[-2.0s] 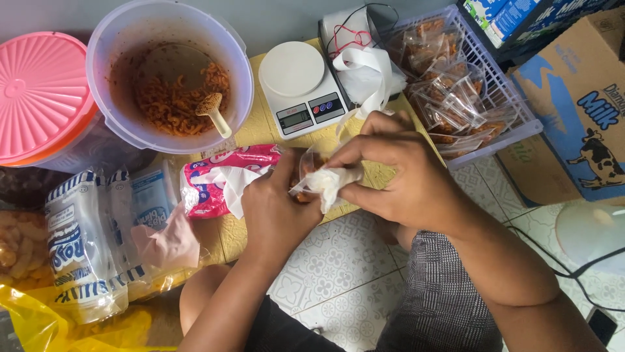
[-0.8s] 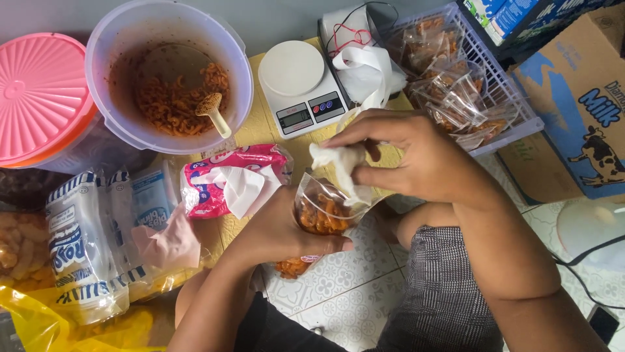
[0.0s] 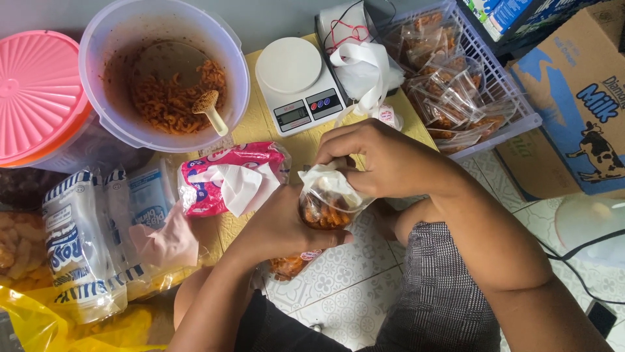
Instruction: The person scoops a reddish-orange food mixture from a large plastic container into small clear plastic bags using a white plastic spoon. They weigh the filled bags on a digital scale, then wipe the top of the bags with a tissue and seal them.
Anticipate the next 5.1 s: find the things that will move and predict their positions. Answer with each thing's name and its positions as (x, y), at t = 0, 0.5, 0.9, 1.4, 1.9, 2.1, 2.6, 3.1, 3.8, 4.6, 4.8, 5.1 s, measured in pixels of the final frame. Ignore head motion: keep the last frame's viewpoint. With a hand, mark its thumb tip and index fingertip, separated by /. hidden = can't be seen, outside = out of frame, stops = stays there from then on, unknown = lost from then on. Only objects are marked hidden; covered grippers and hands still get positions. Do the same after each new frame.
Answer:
small clear bag of orange snacks: (318, 217) (312, 210) (310, 205) (306, 197) (308, 198) (306, 196) (316, 202) (296, 196) (298, 180) (292, 206) stops
crumpled white tissue: (328, 182) (328, 173) (324, 165) (352, 156) (343, 171) (341, 168) (330, 170) (365, 130) (317, 164) (347, 182) (352, 181) (354, 176)
left hand: (342, 247)/(338, 217) (335, 233)/(322, 204) (330, 228)/(319, 195) (326, 223)/(314, 184) (323, 215)/(312, 182) (323, 216)/(311, 181) (335, 227)/(320, 191) (324, 222)/(314, 197) (316, 192)/(298, 166) (327, 229)/(326, 198) stops
right hand: (334, 169)/(321, 179) (337, 162)/(323, 169) (336, 162)/(318, 165) (355, 152)/(339, 154) (348, 170)/(333, 168) (345, 168)/(333, 167) (334, 170)/(322, 169) (363, 132)/(353, 127) (316, 167)/(310, 159) (346, 179)/(346, 176) (354, 176)/(351, 175) (361, 163)/(353, 170)

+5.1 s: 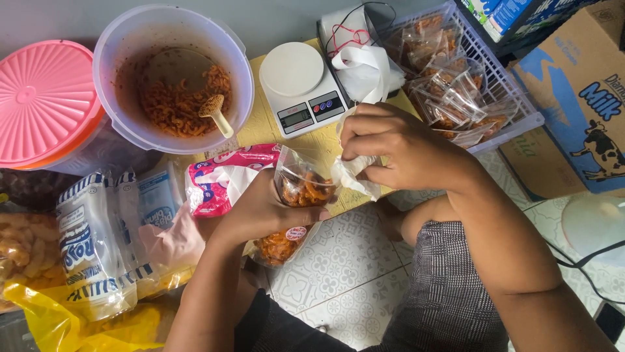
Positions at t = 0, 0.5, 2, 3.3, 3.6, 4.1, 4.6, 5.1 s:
small clear bag of orange snacks: (292, 205) (291, 194) (297, 168) (306, 168) (304, 164) (304, 162) stops
crumpled white tissue: (354, 173) (350, 148) (340, 182) stops
left hand: (328, 227)/(327, 196) (313, 195)/(309, 164) (305, 156)/(297, 143) (309, 161)/(304, 151) (314, 162)/(310, 156) (310, 162)/(305, 151) stops
right hand: (361, 160)/(353, 167) (354, 148)/(349, 141) (317, 148)/(314, 143) (320, 156)/(323, 154) (318, 156)/(323, 156) (321, 152)/(325, 154) (322, 153)/(322, 156) (318, 155)/(318, 157)

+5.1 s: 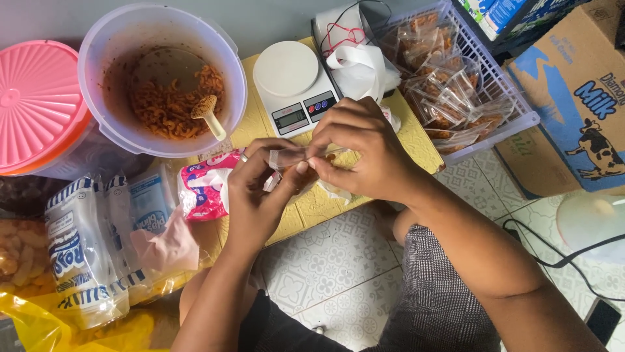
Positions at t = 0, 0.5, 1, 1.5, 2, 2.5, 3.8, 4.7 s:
small clear bag of orange snacks: (301, 163) (304, 168) (304, 167) (305, 164) (302, 164) (287, 171) (298, 185) (302, 191)
crumpled white tissue: (336, 189) (336, 189) (336, 189) (336, 189) (336, 189) (336, 189) hidden (291, 160)
left hand: (304, 164)/(298, 159) (298, 161)/(294, 159) (304, 162)/(299, 162) (303, 159)/(301, 163) (296, 161)/(294, 166) (271, 158)/(270, 165) (310, 192)/(295, 146) (314, 191)/(305, 170)
right hand: (313, 159)/(313, 161) (316, 158)/(318, 157) (310, 159)/(314, 158) (311, 159)/(316, 156) (311, 158)/(317, 157) (328, 158)/(334, 156) (334, 187)/(331, 177) (304, 159)/(280, 156)

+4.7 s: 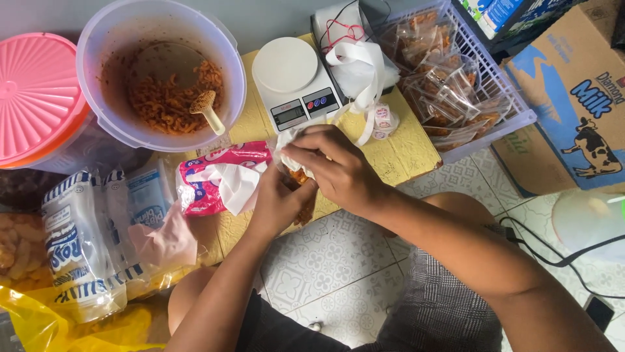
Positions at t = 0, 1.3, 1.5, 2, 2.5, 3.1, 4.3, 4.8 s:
small clear bag of orange snacks: (301, 186) (309, 187) (304, 184) (293, 193) (293, 193) (295, 197) (298, 187) (275, 193)
crumpled white tissue: (291, 153) (328, 138) (323, 138) (312, 147) (311, 160) (315, 166) (314, 161) (323, 165)
left hand: (313, 186)/(304, 165) (326, 191)/(325, 150) (324, 191)/(322, 149) (308, 205)/(310, 160) (308, 213)/(302, 167) (313, 217)/(313, 181) (322, 205)/(313, 174) (294, 210)/(296, 177)
right hand: (303, 151)/(280, 149) (338, 135)/(311, 111) (341, 120)/(327, 95) (324, 142)/(309, 128) (332, 141)/(306, 136) (335, 168)/(307, 151) (307, 172)/(321, 166) (315, 173)/(318, 167)

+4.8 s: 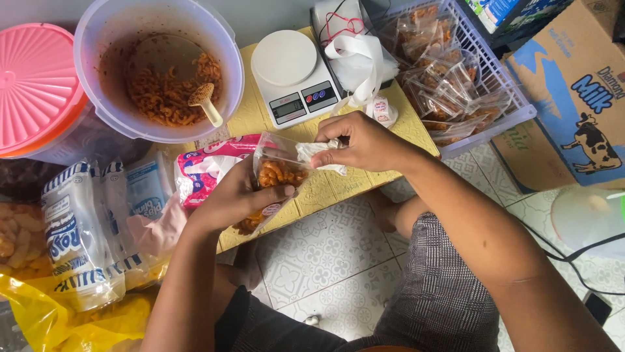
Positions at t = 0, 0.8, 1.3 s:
crumpled white tissue: (320, 154) (334, 138) (322, 140)
left hand: (291, 199)/(293, 167) (276, 203)/(286, 152) (289, 187)/(297, 161)
right hand: (312, 163)/(315, 158) (339, 140)/(321, 136) (314, 154)/(314, 146)

